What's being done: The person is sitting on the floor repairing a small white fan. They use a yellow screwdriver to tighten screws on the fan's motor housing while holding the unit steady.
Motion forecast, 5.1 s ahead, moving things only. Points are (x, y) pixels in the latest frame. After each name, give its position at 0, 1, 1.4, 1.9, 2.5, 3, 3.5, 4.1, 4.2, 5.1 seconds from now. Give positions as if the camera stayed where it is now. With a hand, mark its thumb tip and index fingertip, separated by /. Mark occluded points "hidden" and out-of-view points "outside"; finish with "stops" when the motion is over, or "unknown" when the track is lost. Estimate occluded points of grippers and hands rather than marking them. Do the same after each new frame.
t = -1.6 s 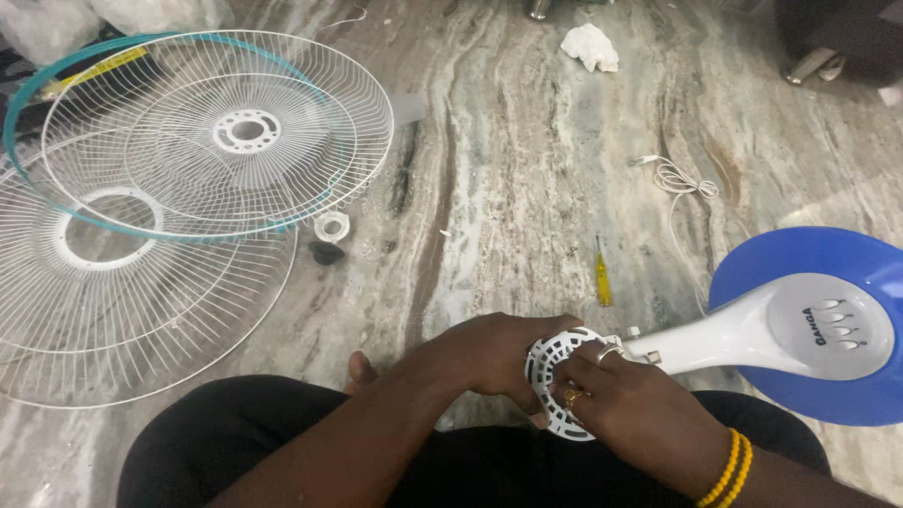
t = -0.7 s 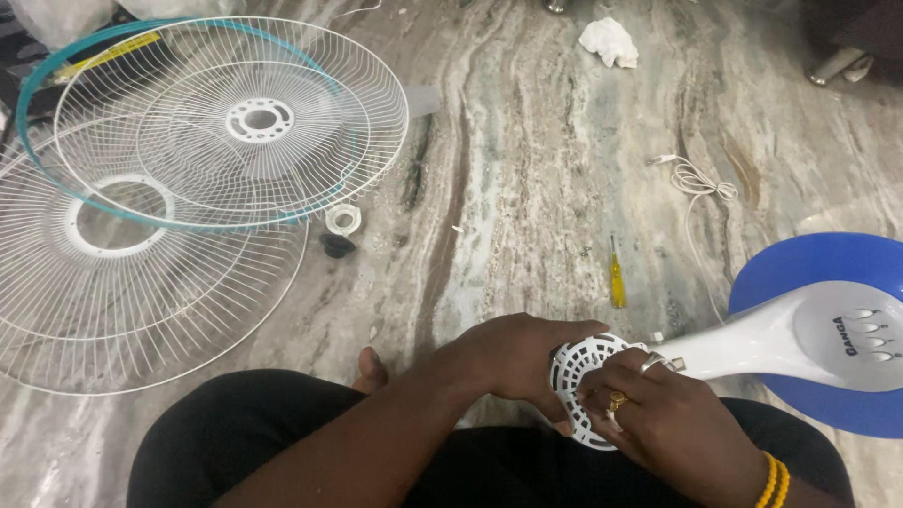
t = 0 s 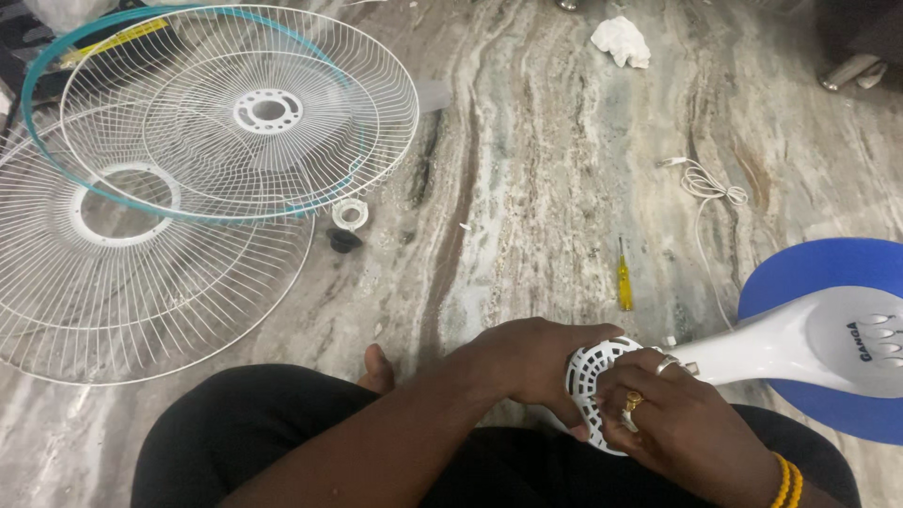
right hand: (611, 428)/(604, 404) (631, 418)/(645, 399) (626, 430)/(617, 405) (619, 422)/(611, 402) (615, 424)/(613, 403) (617, 420)/(614, 399) (614, 423)/(623, 402) (612, 418)/(618, 400) (617, 414)/(601, 390) (620, 415)/(612, 394)

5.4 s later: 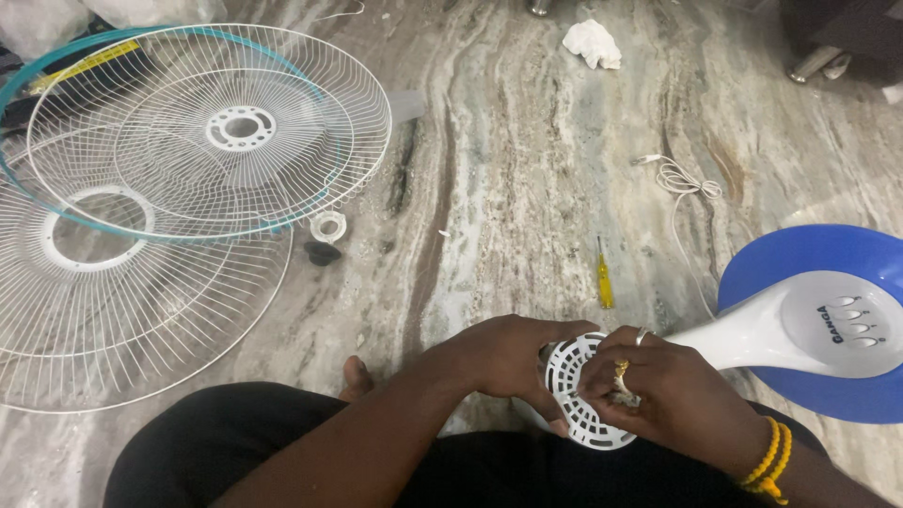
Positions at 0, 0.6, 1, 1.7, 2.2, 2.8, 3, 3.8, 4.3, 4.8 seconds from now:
white table fan with blue base: (725, 340) (725, 341) (724, 341) (727, 344) (728, 345) (742, 352) (746, 355) (769, 356) (777, 357) (777, 361)
yellow screwdriver: (604, 277) (604, 277) (604, 277) (604, 277) (604, 277) (604, 277) (604, 277) (604, 277) (625, 267) (706, 262)
left hand: (555, 436)/(591, 331) (552, 437)/(590, 332) (550, 438)/(595, 336) (550, 436)/(593, 337) (550, 438)/(595, 336) (551, 436)/(600, 346) (553, 436)/(601, 348) (549, 423)/(590, 328) (555, 414)/(589, 374) (558, 420)/(593, 374)
right hand: (594, 408)/(593, 394) (593, 417)/(593, 403) (589, 421)/(584, 402) (596, 422)/(583, 403) (597, 426)/(581, 400) (566, 439)/(576, 409) (578, 430)/(582, 408) (605, 287)/(614, 280) (617, 276)/(614, 261) (694, 270)/(703, 250)

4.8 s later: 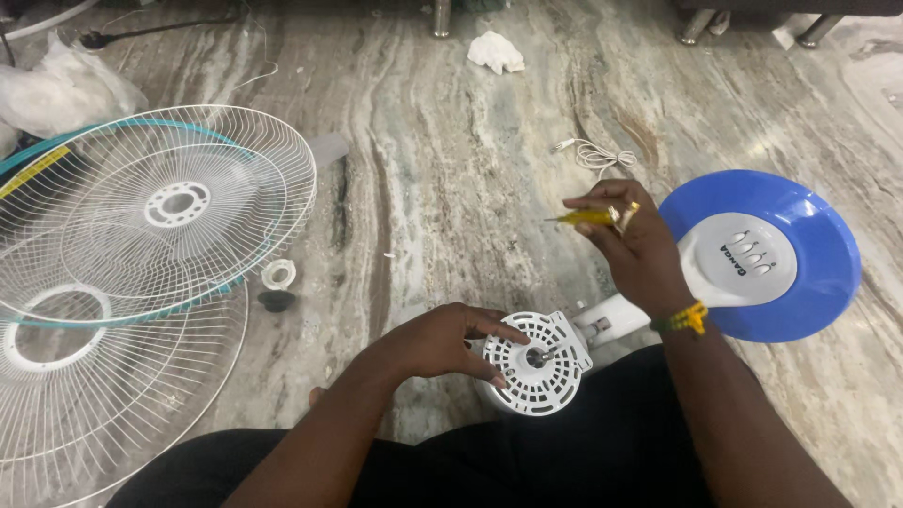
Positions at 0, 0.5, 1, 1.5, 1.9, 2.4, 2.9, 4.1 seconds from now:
yellow screwdriver: (587, 217) (551, 312) (537, 336) (539, 335) (537, 342) (534, 345) (536, 346) (531, 359)
right hand: (586, 227)/(588, 208) (559, 321)/(550, 275) (543, 343)/(519, 304) (544, 343)/(520, 305) (541, 353)/(513, 316) (536, 358)/(512, 323) (541, 358)/(513, 323) (542, 379)/(538, 353)

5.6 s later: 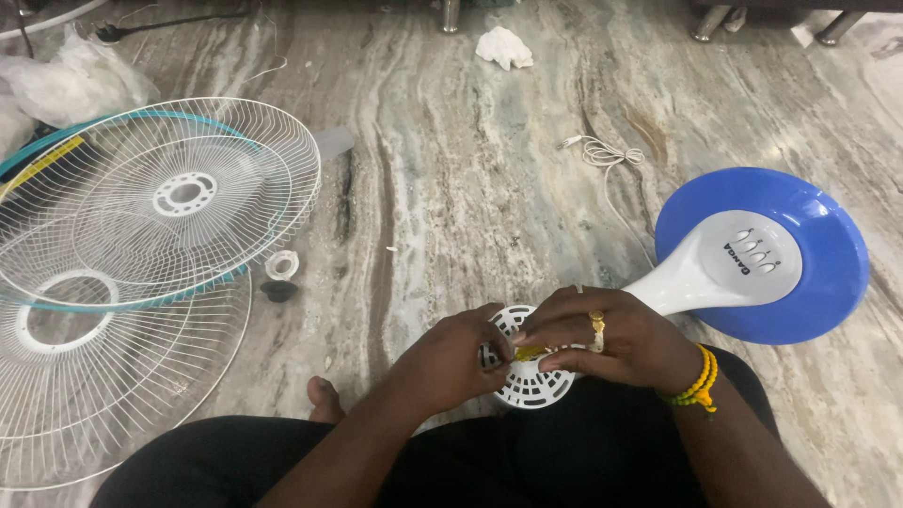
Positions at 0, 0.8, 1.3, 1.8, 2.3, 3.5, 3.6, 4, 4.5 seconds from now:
yellow screwdriver: (529, 351) (535, 349) (541, 337) (544, 331) (549, 327) (551, 328) (551, 328) (551, 326) (557, 323)
left hand: (505, 381)/(501, 365) (499, 381)/(502, 363) (509, 375)/(510, 357) (502, 384)/(503, 365) (505, 383)/(506, 368) (502, 373)/(494, 363) (501, 374)/(496, 364) (503, 370)/(500, 360) (496, 346)/(493, 335)
right hand: (545, 370)/(522, 342) (551, 366)/(546, 340) (561, 348)/(565, 315) (565, 337)/(571, 306) (565, 335)/(570, 303) (568, 334)/(573, 304) (569, 335)/(572, 303) (567, 334)/(570, 303) (575, 326)/(580, 296)

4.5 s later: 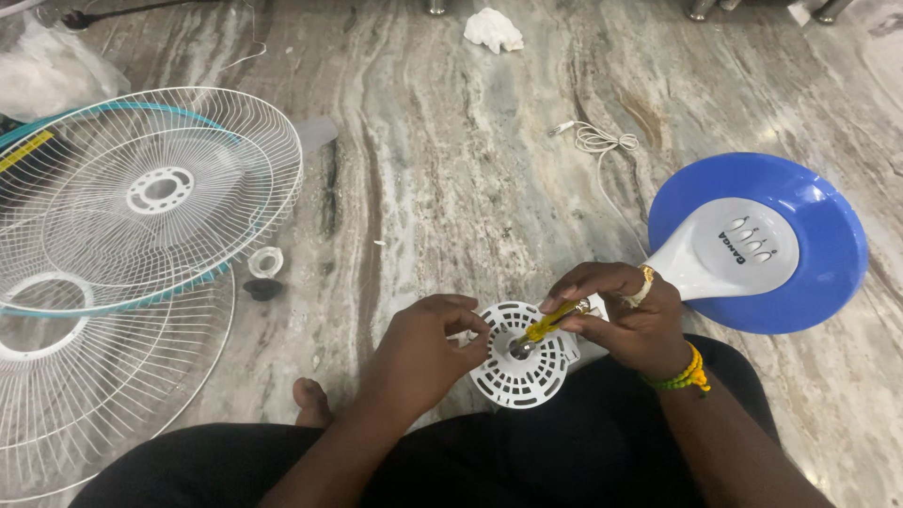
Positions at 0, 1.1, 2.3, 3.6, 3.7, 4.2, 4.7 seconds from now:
white table fan with blue base: (665, 277) (665, 277) (651, 272) (649, 265) stops
yellow screwdriver: (547, 323) hidden hidden hidden hidden (549, 243) (541, 236)
small metal screw: (487, 334) (488, 306) (501, 329) hidden hidden hidden hidden
left hand: (486, 346)/(483, 335) (485, 309)/(472, 292) (525, 407)/(472, 296) (513, 408)/(484, 299) (513, 407)/(484, 296) (516, 405)/(492, 299) (516, 403)/(494, 312)
right hand: (567, 326)/(571, 295) (503, 312)/(499, 301) (519, 334)/(506, 323) (512, 341)/(500, 338) (509, 342)/(497, 336) (519, 339)/(501, 336) (514, 340)/(507, 337)

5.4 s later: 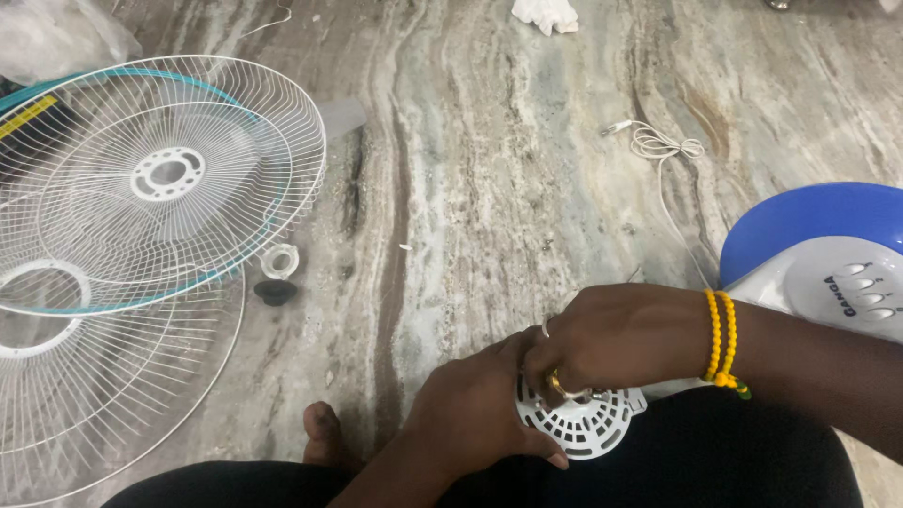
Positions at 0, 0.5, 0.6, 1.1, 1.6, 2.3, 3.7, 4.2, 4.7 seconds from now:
white table fan with blue base: (735, 317) (736, 318) (740, 317) (742, 315) (743, 312) (745, 311) (754, 329) stops
yellow screwdriver: (631, 279) hidden hidden hidden hidden hidden (649, 333) (663, 338) (627, 363)
left hand: (563, 474)/(540, 336) (563, 471)/(535, 331) (567, 471)/(535, 330) (535, 426)/(532, 407) (538, 415)/(532, 400) (538, 414)/(537, 402) (538, 412)/(530, 405) (534, 423)/(527, 417) (534, 425)/(534, 402)
right hand: (573, 394)/(552, 391) (594, 346)/(580, 304) (605, 370)/(592, 316) (623, 343)/(623, 337) (607, 409)/(580, 341) (605, 393)/(579, 349) (664, 329)/(673, 284) (675, 338)/(699, 290) (647, 371)/(668, 334)

